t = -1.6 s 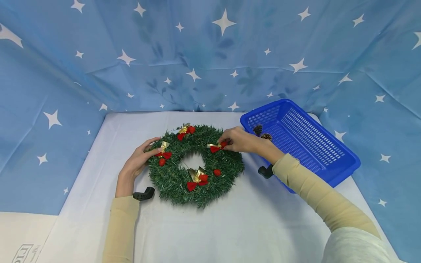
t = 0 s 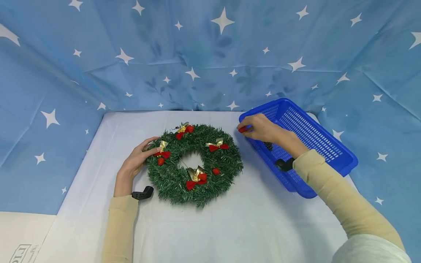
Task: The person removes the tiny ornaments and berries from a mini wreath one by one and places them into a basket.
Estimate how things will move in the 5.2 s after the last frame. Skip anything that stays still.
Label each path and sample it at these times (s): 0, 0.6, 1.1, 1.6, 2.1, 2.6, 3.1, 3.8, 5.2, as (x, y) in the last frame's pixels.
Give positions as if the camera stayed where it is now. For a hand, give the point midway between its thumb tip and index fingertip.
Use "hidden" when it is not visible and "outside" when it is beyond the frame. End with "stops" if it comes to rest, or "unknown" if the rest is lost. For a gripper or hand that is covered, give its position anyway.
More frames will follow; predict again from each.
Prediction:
small red berry ornament: (243, 129) (259, 126) (268, 127) (274, 131) (278, 135) (277, 137) (275, 138) (274, 143) (274, 143)
right hand: (244, 133) (262, 129) (270, 131) (276, 134) (279, 138) (278, 141) (276, 141) (280, 140) (268, 130)

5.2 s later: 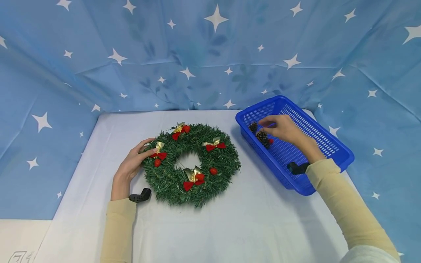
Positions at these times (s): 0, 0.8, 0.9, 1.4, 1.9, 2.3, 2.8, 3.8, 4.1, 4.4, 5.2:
small red berry ornament: (213, 171) (213, 171) (213, 171) (213, 171) (213, 171) (213, 171) (213, 171) (214, 168) (215, 168) (216, 167) (219, 164)
right hand: (264, 128) (246, 140) (245, 142) (232, 153) (221, 163) (216, 169) (215, 173) (217, 171) (217, 171) (218, 170) (221, 166)

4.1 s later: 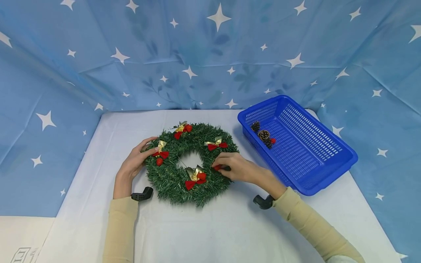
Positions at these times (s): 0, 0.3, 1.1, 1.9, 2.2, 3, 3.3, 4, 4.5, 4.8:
small red berry ornament: (217, 167) (218, 167) (221, 163) (227, 158) (229, 156) (241, 149) (246, 144) (255, 137) (264, 133) (269, 133)
right hand: (219, 170) (220, 170) (223, 166) (229, 161) (231, 158) (242, 151) (248, 147) (257, 140) (268, 135) (272, 134)

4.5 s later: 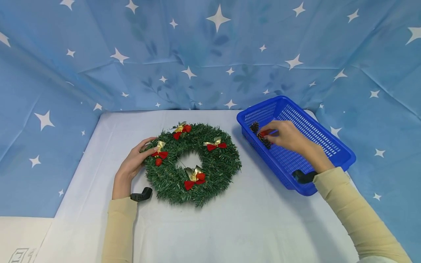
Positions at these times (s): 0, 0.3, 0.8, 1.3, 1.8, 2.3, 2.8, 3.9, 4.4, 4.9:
small red berry ornament: (263, 134) (267, 133) (272, 136) (275, 139) (275, 141) (273, 143) (271, 146) stops
right hand: (267, 135) (271, 135) (276, 137) (278, 143) (277, 145) (277, 145) (276, 137) (253, 122) (240, 120) (227, 121)

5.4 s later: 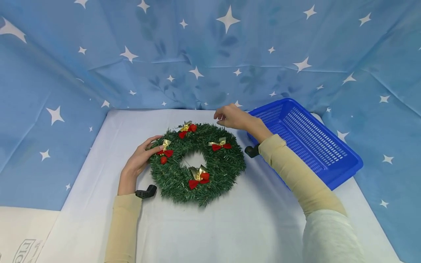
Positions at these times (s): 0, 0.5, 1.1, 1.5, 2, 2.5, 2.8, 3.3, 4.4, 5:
small red berry ornament: (193, 128) (193, 128) (193, 127) (193, 125) (197, 124) (202, 123) (204, 122) (210, 121) (236, 119) (254, 118)
right hand: (218, 122) (206, 124) (195, 127) (193, 128) (197, 126) (202, 125) (204, 125) (210, 124) (236, 121) (253, 121)

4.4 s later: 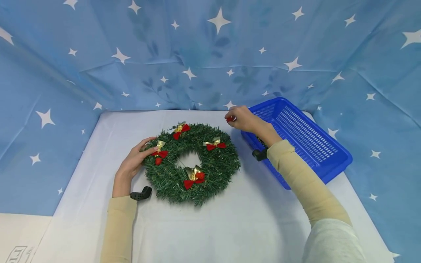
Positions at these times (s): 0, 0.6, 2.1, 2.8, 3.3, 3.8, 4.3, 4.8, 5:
small red berry ornament: (230, 119) (247, 117) (270, 127) (269, 131) (270, 132) (268, 137) (268, 137) hidden hidden
right hand: (230, 121) (246, 120) (272, 130) (272, 135) (272, 135) (271, 130) (265, 129) (259, 132) (254, 134)

